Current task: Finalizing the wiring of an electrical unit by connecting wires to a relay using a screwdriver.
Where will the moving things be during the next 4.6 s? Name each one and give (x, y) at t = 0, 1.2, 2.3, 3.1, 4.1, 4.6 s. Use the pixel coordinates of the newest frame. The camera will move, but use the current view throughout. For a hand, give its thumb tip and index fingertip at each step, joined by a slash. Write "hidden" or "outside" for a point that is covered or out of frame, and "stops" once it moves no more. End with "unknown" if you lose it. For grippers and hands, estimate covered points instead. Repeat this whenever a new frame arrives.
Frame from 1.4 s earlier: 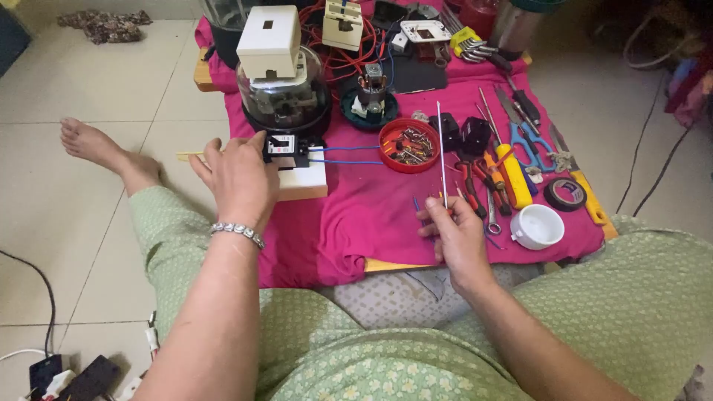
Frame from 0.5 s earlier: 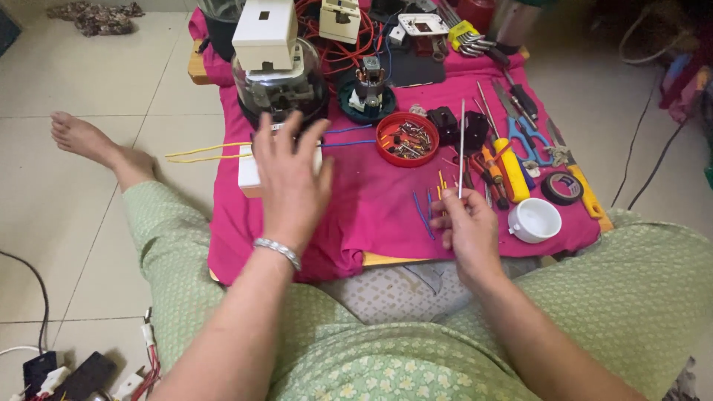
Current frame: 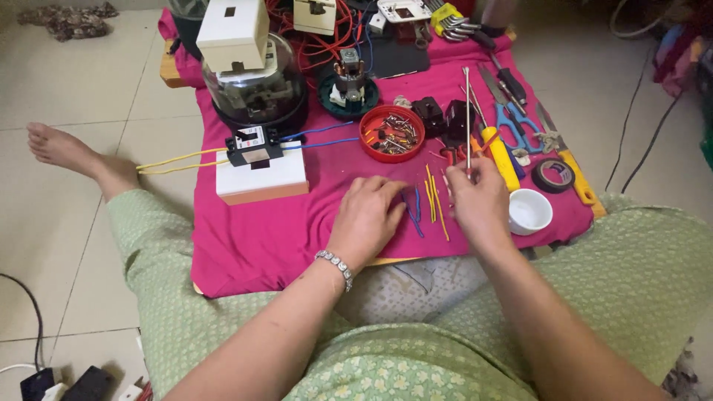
long screwdriver with red handle: (468, 143) (492, 94) (418, 219) (408, 230) (408, 233) (413, 228)
black relay block: (429, 116) (464, 114) (366, 161) (364, 171) stops
left hand: (403, 208)/(406, 187) (413, 197)/(417, 190) (367, 163)/(350, 145) (341, 166)/(355, 159) (344, 167)/(355, 155) (348, 167)/(358, 155)
right hand: (450, 172)/(456, 172) (467, 137)/(488, 128) (429, 256)/(426, 224) (424, 255)/(417, 231) (424, 251)/(411, 235) (451, 241)/(428, 239)

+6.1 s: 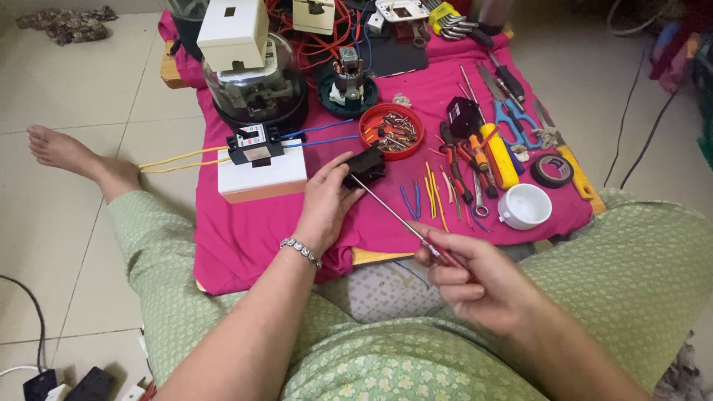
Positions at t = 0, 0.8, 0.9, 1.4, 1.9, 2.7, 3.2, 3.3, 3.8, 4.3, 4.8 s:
right hand: (436, 236)/(416, 234) (431, 241)/(409, 249) (427, 241)/(403, 241) (412, 249)/(416, 224) (431, 254)/(418, 251) (431, 253)/(421, 246) (428, 260)/(426, 233) (425, 257)/(428, 232) (431, 252)/(424, 237) (427, 260)/(426, 232) (441, 246)/(425, 236)

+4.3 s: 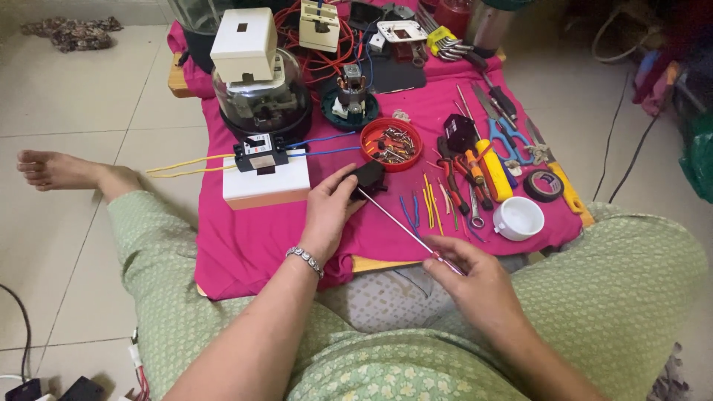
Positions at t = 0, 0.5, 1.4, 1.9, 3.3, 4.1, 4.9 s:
long screwdriver with red handle: (414, 235) (415, 239) (414, 235) (416, 236) (416, 259) (412, 254) (415, 250)
right hand: (428, 269)/(426, 241) (442, 254)/(425, 246) (430, 271)/(425, 240) (431, 269)/(428, 244) (435, 264)/(410, 264) (423, 278)/(417, 256) (426, 276)/(422, 256)

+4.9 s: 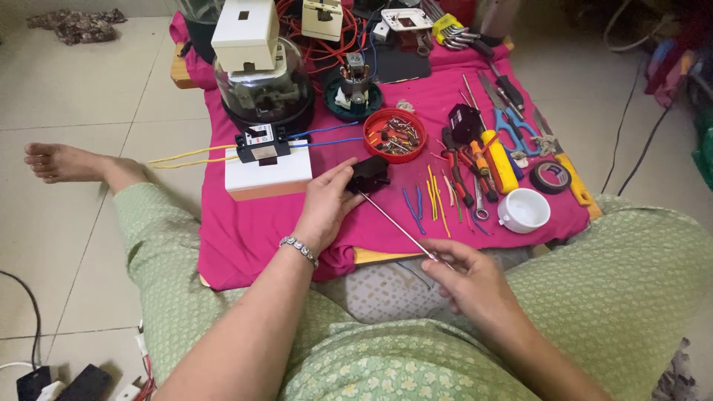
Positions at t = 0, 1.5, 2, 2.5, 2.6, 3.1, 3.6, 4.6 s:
right hand: (427, 268)/(423, 248) (436, 254)/(421, 253) (427, 266)/(424, 252) (428, 260)/(422, 247) stops

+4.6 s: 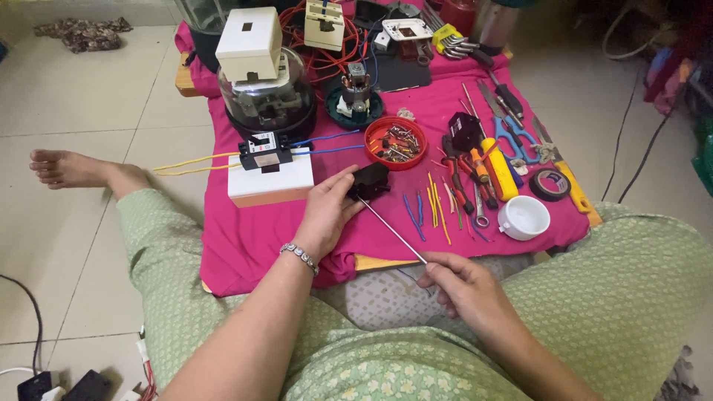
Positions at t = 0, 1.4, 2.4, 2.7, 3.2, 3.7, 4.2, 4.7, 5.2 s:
long screwdriver with red handle: (414, 252) (414, 249) (440, 230) (448, 235) (445, 210) (434, 189) stops
black relay block: (369, 182) (370, 182) (364, 182) (364, 182) (358, 178) (361, 175) (368, 182) (382, 188) (382, 189)
left hand: (348, 179)/(358, 167) (348, 179)/(358, 167) (343, 177)/(354, 169) (343, 175)/(354, 168) (363, 195)/(347, 163) (358, 184)/(347, 166) (374, 193)/(359, 174) (378, 201)/(363, 183) (368, 197)/(361, 184)
right hand: (434, 270)/(421, 262) (429, 281)/(422, 254) (458, 256)/(452, 240) (462, 256)/(455, 240) (452, 223)/(459, 204) (440, 203)/(444, 179) (456, 202)/(450, 191) (447, 207)/(441, 201) (426, 212)/(440, 212)

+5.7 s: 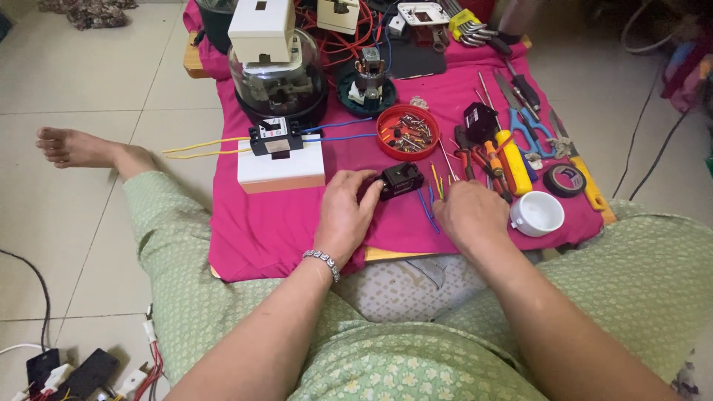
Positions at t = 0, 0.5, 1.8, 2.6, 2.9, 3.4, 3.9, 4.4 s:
short yellow wire: (438, 185) (439, 170) (413, 204) (413, 207) (414, 206) (412, 191) (400, 194) (350, 180)
short green wire: hidden hidden hidden hidden hidden (416, 182) (402, 185) (354, 175)
left hand: (380, 187)/(376, 175) (391, 163)/(397, 155) (413, 203)/(410, 194) (412, 205)/(409, 197) (414, 207)/(411, 198) (410, 187)/(407, 180) (401, 183)/(397, 179) (349, 187)/(347, 181)
right hand: (439, 204)/(459, 206) (441, 183)/(441, 193) (452, 213)/(463, 217) (447, 209)/(461, 210) (444, 206)/(462, 207) (426, 204)/(421, 203) (413, 201)/(413, 204) (403, 204)/(401, 156)

